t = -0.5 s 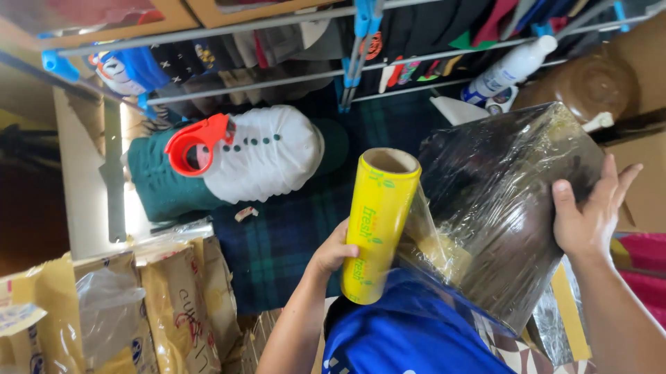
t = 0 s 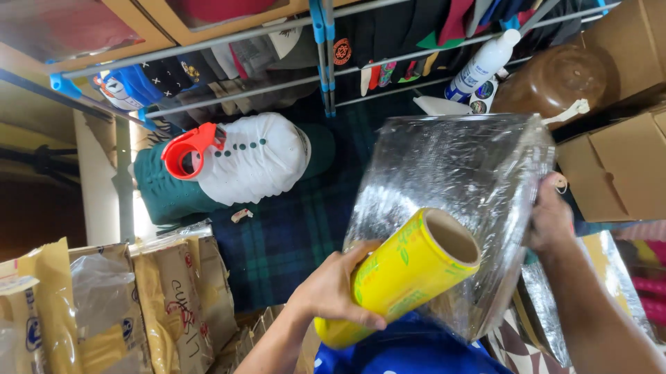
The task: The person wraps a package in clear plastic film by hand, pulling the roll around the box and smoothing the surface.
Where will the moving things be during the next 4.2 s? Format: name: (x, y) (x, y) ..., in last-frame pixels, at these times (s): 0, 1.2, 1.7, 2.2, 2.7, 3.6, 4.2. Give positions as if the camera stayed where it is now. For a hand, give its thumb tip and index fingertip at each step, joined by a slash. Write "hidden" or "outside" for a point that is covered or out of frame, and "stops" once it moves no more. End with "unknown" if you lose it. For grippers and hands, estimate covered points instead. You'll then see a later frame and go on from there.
yellow roll of cling film: (401, 277) (447, 263) (463, 264) (513, 156) (517, 170) (476, 178) (449, 191)
plastic-wrapped box: (453, 213) (419, 192) (394, 198) (410, 209) (429, 214) (443, 198) (443, 198)
left hand: (384, 320)/(385, 245) (482, 253)/(422, 229) (374, 156)/(328, 142) (380, 274)/(323, 256) (466, 252)/(432, 235) (501, 182)/(467, 175) (485, 193)/(440, 194)
right hand: (546, 166)/(528, 187) (449, 313)/(474, 233) (458, 288)/(496, 227) (530, 169)/(516, 125) (519, 198)/(502, 147) (497, 150)/(473, 178) (462, 176)/(461, 165)

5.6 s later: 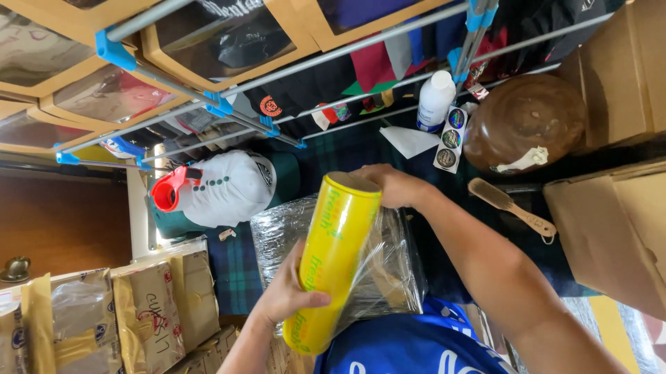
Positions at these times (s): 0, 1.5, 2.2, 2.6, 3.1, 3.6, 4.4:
yellow roll of cling film: (331, 263) (221, 274) (225, 278) (247, 276) (266, 271) (262, 296) (235, 314)
plastic-wrapped box: (338, 255) (326, 252) (327, 256) (322, 256) (342, 251) (381, 255) (283, 278)
left hand: (332, 297)/(331, 251) (242, 283)/(197, 276) (228, 275)/(238, 258) (257, 279)/(233, 260) (260, 281)/(263, 266) (247, 310)/(280, 282) (247, 329)/(237, 288)
right hand: (355, 199)/(342, 193) (347, 216)/(343, 174) (343, 221)/(359, 187) (335, 227)/(359, 189) (376, 242)/(426, 235) (430, 233)/(456, 231) (295, 253)/(292, 200)

